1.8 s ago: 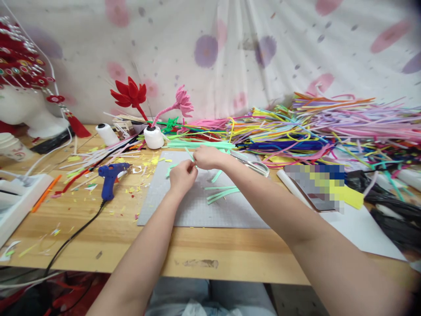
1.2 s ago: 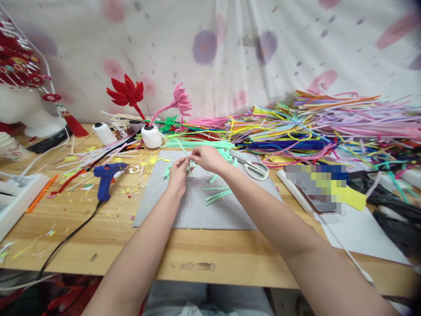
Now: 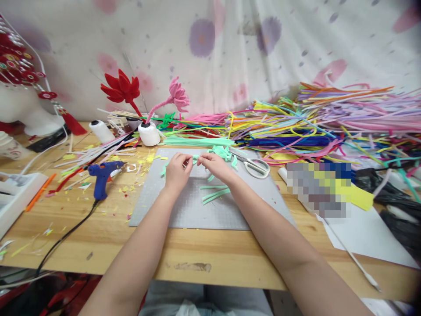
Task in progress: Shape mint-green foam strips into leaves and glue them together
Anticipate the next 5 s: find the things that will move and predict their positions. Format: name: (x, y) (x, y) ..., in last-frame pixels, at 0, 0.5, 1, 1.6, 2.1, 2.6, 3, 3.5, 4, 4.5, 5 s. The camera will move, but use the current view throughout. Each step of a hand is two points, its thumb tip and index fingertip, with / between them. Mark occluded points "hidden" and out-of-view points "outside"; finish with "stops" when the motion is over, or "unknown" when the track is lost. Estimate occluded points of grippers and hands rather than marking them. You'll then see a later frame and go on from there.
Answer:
mint-green strip bundle (leaf piece): (194, 160) (192, 163) (194, 165) (194, 165) (195, 170) (190, 168) (185, 167) stops
white-handled scissors: (251, 164) (251, 164) (251, 164) (251, 164) (251, 164) (250, 164) (260, 162) (219, 164) (215, 169) stops
left hand: (192, 160)/(194, 159) (193, 159)/(191, 160) (195, 159)/(197, 159) (194, 159)/(196, 159) (193, 156)/(200, 160) (194, 159)/(194, 161) (191, 161)/(190, 163) (189, 162)/(189, 164) (190, 164)/(188, 164) (190, 167)/(187, 167) (190, 166)/(186, 167)
right hand: (199, 159)/(198, 166) (194, 160)/(192, 166) (192, 159)/(194, 167) (193, 163)/(194, 170) (191, 162)/(192, 171) (250, 163)/(250, 163) (265, 168)/(265, 168) (219, 171)/(225, 164) (213, 179)/(219, 170) stops

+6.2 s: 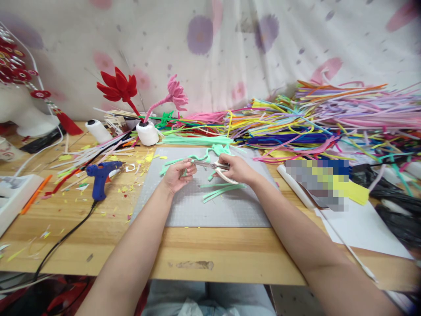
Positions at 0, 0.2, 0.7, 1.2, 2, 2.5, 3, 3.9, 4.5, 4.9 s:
mint-green strip bundle (leaf piece): (187, 169) (187, 168) (187, 169) (187, 169) (188, 168) (191, 167) (195, 164) (197, 169) (197, 169) (195, 173)
white-handled scissors: (215, 167) (215, 166) (215, 167) (215, 167) (216, 165) (258, 159) (252, 164) stops
left hand: (192, 166)/(190, 164) (192, 165)/(191, 163) (193, 166)/(192, 163) (193, 166)/(193, 162) (194, 163)/(192, 162) (193, 156)/(191, 157) (193, 156)/(191, 155) (195, 160)/(193, 163) (197, 161)/(194, 167) (195, 164)/(191, 168)
right hand: (214, 175)/(222, 169) (214, 175)/(222, 168) (215, 176)/(221, 169) (214, 176)/(220, 169) (215, 174)/(222, 166) (257, 165)/(263, 162) (228, 158)/(230, 157) (195, 163)/(194, 170) (198, 162)/(198, 168) (196, 165)/(197, 171)

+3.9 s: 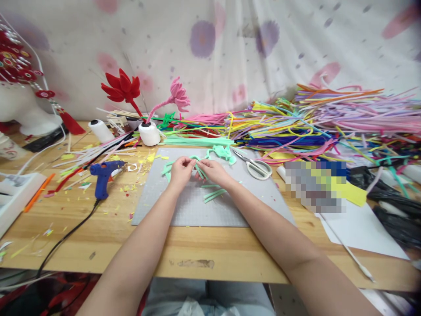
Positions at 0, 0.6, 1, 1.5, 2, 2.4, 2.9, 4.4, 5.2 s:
mint-green strip bundle (leaf piece): (199, 169) (198, 169) (197, 173) (197, 169) (198, 167) (193, 166) (197, 163) (204, 166) (206, 163)
left hand: (197, 160)/(194, 163) (199, 162)/(195, 167) (196, 164)/(192, 168) (196, 159)/(195, 162) (197, 159)/(195, 162) (192, 156)/(191, 158) (199, 158)/(204, 160) (205, 165)/(208, 167) (207, 166)/(208, 168)
right hand: (196, 163)/(196, 170) (199, 162)/(200, 168) (197, 165)/(198, 171) (196, 164)/(197, 172) (200, 159)/(199, 167) (195, 165)/(196, 175) (195, 163)/(194, 172) (202, 160)/(209, 166) (202, 158)/(211, 165)

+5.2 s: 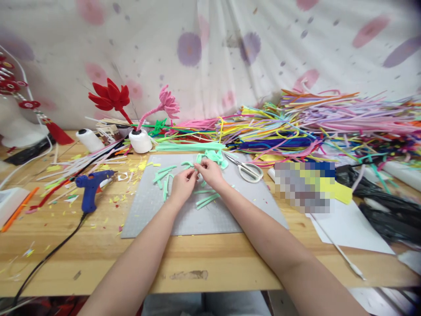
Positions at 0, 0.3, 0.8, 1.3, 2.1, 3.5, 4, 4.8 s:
left hand: (199, 172)/(200, 174) (198, 172)/(198, 176) (200, 178)/(199, 174) (194, 169)/(192, 170) (198, 168)/(199, 172) (193, 168)/(191, 165) (197, 168)/(197, 169) (198, 174)/(196, 174)

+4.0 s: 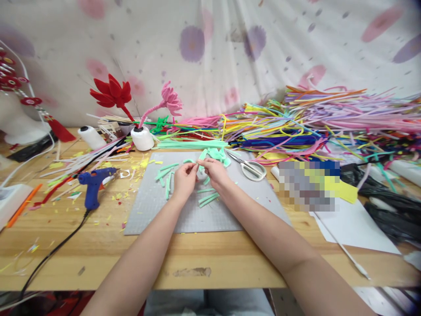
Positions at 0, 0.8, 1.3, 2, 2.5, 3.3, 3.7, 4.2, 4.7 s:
left hand: (199, 165)/(200, 167) (200, 171)/(198, 172) (201, 172)/(202, 172) (201, 169)/(200, 171) (195, 166)/(195, 165) (193, 163)/(188, 165) (191, 165)/(188, 165) (192, 165)/(190, 165) (188, 163)/(188, 165)
right hand: (197, 160)/(205, 166) (196, 163)/(204, 169) (198, 166)/(201, 170) (197, 165)/(205, 169) (195, 165)/(201, 171) (193, 167)/(194, 170) (194, 166)/(194, 170) (193, 168)/(193, 172) (192, 168)/(193, 173)

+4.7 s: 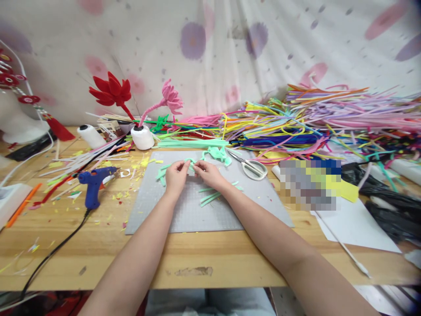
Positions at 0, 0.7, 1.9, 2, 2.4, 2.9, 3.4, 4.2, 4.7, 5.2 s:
left hand: (189, 162)/(189, 164) (193, 162)/(194, 165) (194, 165)/(193, 165) (194, 165)/(193, 165) (194, 165)/(195, 165) (194, 163)/(195, 163) (195, 164)/(198, 163) (196, 162)/(194, 166) (195, 162)/(190, 170) (196, 163)/(188, 173)

